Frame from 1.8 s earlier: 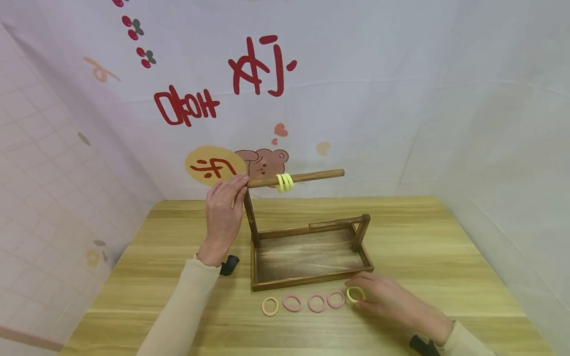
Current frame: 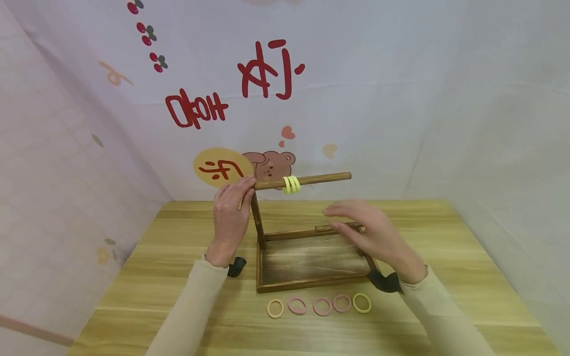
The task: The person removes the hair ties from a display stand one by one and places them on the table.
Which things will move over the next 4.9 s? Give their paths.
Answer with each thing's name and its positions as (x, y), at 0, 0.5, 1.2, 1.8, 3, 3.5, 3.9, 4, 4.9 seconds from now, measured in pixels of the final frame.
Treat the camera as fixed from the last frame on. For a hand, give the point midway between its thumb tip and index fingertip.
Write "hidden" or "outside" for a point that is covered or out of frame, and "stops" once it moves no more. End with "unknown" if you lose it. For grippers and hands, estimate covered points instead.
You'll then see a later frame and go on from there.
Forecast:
yellow hair tie: (297, 184) (297, 184) (297, 184) (296, 184) (308, 181) (313, 181) (315, 181) (316, 180) (321, 179)
right hand: (330, 223) (310, 197) (298, 185) (294, 185) (305, 182) (310, 183) (312, 183) (313, 182) (318, 181)

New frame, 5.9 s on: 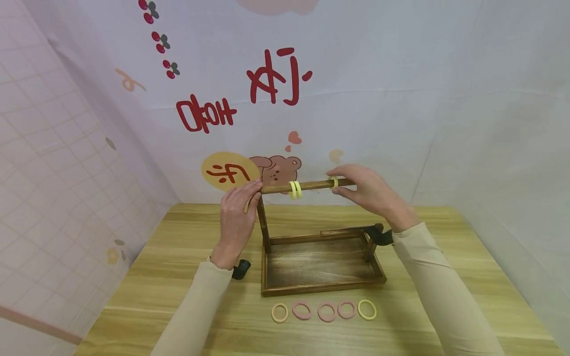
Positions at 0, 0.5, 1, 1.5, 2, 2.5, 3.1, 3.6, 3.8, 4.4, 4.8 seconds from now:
yellow hair tie: (335, 183) (339, 183) (343, 183) (345, 183) (349, 183) (353, 183) (357, 182) (362, 184) (364, 184) (369, 189) (373, 195)
right hand: (332, 185) (336, 185) (339, 185) (342, 185) (346, 186) (350, 185) (355, 183) (362, 183) (364, 185) (369, 192) (374, 197)

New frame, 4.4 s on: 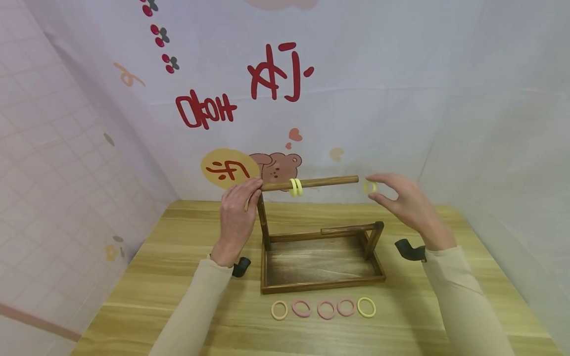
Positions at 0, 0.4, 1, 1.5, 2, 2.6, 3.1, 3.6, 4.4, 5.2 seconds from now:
yellow hair tie: (371, 187) (374, 193) (377, 200) (380, 209) (379, 226) (379, 244) (378, 257) (378, 273) (383, 295) (389, 303)
right hand: (371, 190) (376, 195) (379, 202) (378, 207) (379, 225) (377, 243) (378, 258) (375, 275) (381, 299) (385, 307)

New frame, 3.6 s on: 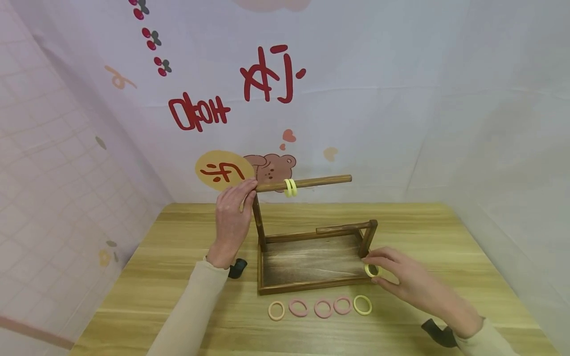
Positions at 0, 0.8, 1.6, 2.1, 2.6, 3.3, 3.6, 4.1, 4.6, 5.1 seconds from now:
yellow hair tie: (371, 270) (377, 292) (383, 299) stops
right hand: (370, 273) (376, 296) (380, 304) (379, 302) (377, 282) (353, 262) (342, 251) (324, 227) (316, 203) (304, 194)

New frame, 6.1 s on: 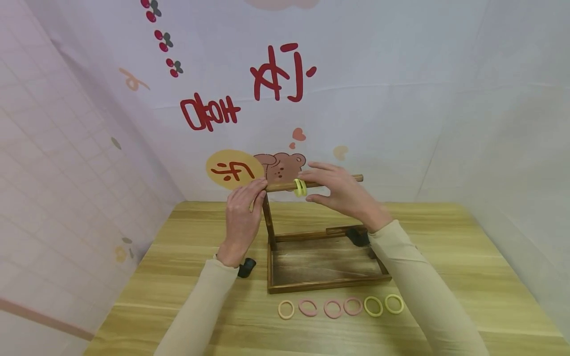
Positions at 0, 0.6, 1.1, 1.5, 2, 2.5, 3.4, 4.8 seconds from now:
yellow hair tie: (304, 188) (303, 188) (304, 187) (305, 186) (308, 185) (312, 184) (318, 183) (328, 182)
right hand: (303, 190) (302, 190) (302, 190) (303, 188) (306, 187) (309, 186) (316, 184) (327, 183)

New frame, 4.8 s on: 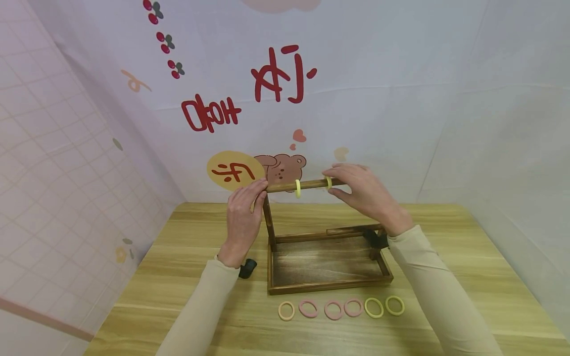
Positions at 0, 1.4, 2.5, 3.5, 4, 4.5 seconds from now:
yellow hair tie: (329, 183) (336, 181) (342, 181) (348, 181) (353, 180) (359, 180)
right hand: (327, 184) (335, 182) (342, 182) (348, 181) (352, 180) (358, 181)

